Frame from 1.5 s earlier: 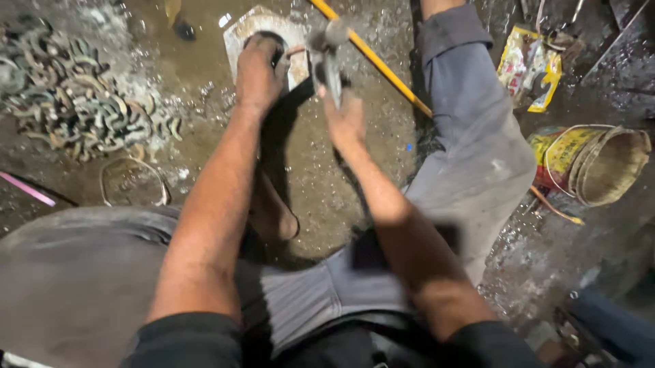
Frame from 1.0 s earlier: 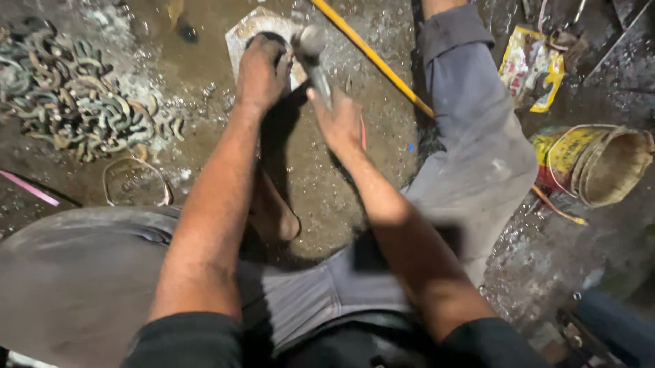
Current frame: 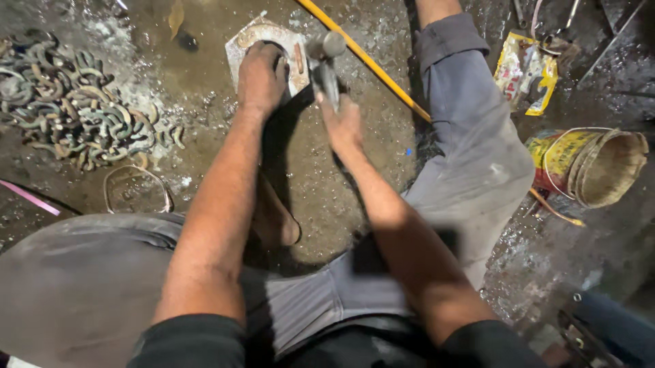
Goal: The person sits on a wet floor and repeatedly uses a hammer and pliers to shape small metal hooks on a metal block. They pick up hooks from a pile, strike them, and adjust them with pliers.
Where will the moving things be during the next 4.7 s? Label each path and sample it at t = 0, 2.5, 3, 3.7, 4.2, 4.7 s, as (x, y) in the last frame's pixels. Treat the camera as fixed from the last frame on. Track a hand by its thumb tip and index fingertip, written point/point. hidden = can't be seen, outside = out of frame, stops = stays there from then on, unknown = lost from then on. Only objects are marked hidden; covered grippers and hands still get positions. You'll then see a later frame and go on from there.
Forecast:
small metal hammer: (327, 67) (310, 145) stops
small copper-colored metal piece: (298, 57) (299, 72) (295, 64) (307, 67) (303, 70) (295, 78)
right hand: (319, 94)/(332, 100) (294, 91)/(300, 88) (304, 84)/(307, 80) (316, 84)/(317, 72) (313, 92)/(320, 75) (321, 119)/(332, 124)

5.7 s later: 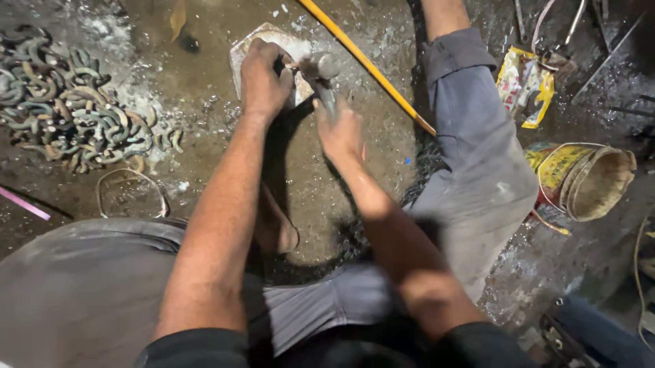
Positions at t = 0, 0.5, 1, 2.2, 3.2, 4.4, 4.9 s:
small metal hammer: (322, 86) (317, 81) (357, 47) (473, 99) (415, 51) (421, 48) (329, 69)
small copper-colored metal piece: (291, 66) (292, 66) (300, 61) stops
right hand: (316, 97)/(329, 99) (315, 98)/(331, 95) (338, 80)/(351, 93) (366, 78)/(362, 93) (358, 76)/(380, 78) (358, 69)/(364, 92) (319, 101)/(335, 106)

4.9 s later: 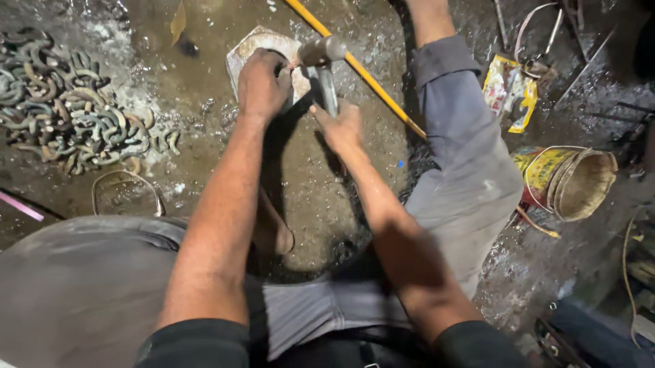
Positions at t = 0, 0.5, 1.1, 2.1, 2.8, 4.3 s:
small metal hammer: (324, 74) (319, 71) (322, 77) (351, 59) (328, 76) (322, 74)
right hand: (314, 105)/(330, 111) (314, 101)/(329, 92) (315, 104)/(329, 107) (333, 90)/(346, 90) (320, 97)/(333, 104) (326, 97)/(341, 97)

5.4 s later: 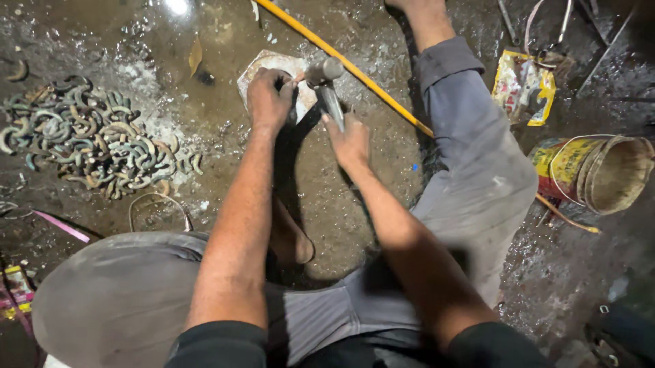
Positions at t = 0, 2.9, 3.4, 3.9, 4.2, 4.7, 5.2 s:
small metal hammer: (326, 90) (324, 186) stops
small copper-colored metal piece: (299, 78) (289, 116) (289, 108) (300, 81) (301, 89) (308, 92) (301, 99)
left hand: (289, 83)/(285, 80) (215, 24)/(200, 17) (236, 51)/(214, 47) (296, 97)/(302, 85) (289, 95)/(298, 77) (300, 109)/(303, 88) (300, 107)/(300, 80)
right hand: (324, 114)/(338, 119) (286, 118)/(297, 116) (295, 121)/(299, 118) (304, 99)/(312, 96) (315, 100)/(325, 89) (310, 105)/(320, 76) (341, 110)/(346, 104)

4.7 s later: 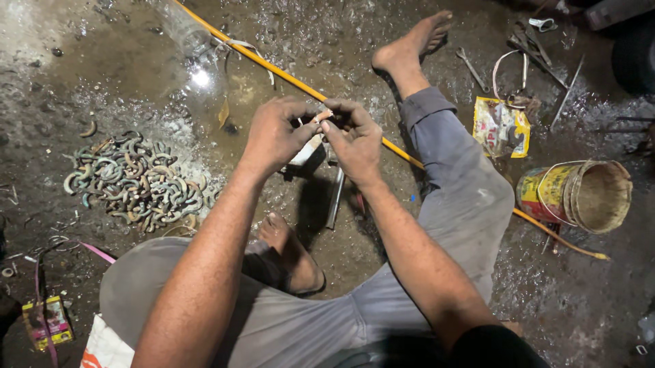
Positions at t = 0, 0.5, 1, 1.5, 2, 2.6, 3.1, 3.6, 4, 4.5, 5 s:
red-handled pliers: (361, 201) (361, 201) (357, 195) (347, 157) (334, 154) (335, 155) (329, 160) (304, 207) (320, 196) (313, 197) (304, 226)
small copper-colored metal piece: (322, 116) (317, 120) (295, 97) (283, 86) (296, 103) (301, 111) (295, 114) (277, 100) (260, 87) (277, 90) (297, 130)
left hand: (317, 127)/(318, 113) (317, 125)/(316, 106) (283, 90)/(286, 80) (272, 85)/(278, 76) (285, 96)/(291, 86) (289, 102)/(290, 94) (285, 101)/(287, 96) (124, 34)/(149, 49) (238, 69)/(256, 64) (265, 84)/(270, 81) (294, 132)/(295, 129)
right hand: (324, 126)/(330, 104) (349, 142)/(353, 137) (350, 191)/(360, 185) (342, 172)/(337, 176) (328, 179)/(332, 176) (330, 177)/(338, 168) (324, 178)/(336, 172) (302, 231)/(304, 220) (320, 223)/(319, 213) (311, 220)/(313, 211) (311, 198)/(329, 205)

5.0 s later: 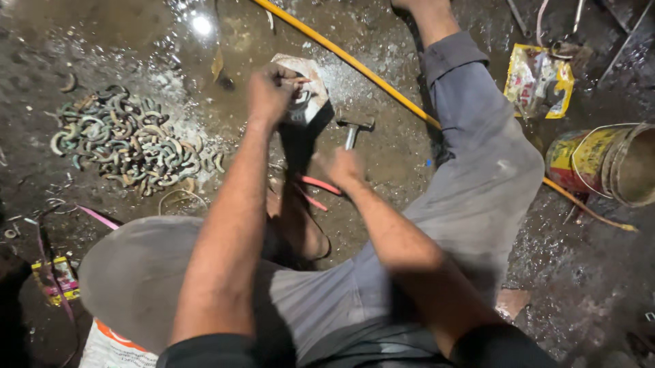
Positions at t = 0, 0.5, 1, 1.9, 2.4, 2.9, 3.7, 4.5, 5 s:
small metal hammer: (352, 136) (357, 118) (338, 95) (333, 96) (353, 125) (351, 174) stops
small copper-colored metal piece: (299, 80) (316, 87) (316, 83) (310, 85) (313, 97) (316, 113) (305, 100) (304, 109) (304, 113)
left hand: (294, 82)/(296, 79) (308, 90)/(304, 86) (307, 88)/(302, 83) (306, 90)/(301, 86) (297, 76)/(289, 69) (318, 128)/(309, 100) (239, 34)/(211, 11) (245, 55)/(235, 38) (227, 37)/(216, 24)
right hand: (316, 158)/(336, 165) (352, 128)/(367, 137) (330, 102)/(338, 112) (325, 105)/(336, 115) (348, 124)/(357, 116) (318, 106)/(315, 95) (306, 99)/(310, 95) (303, 111)/(314, 109) (308, 105)/(317, 103)

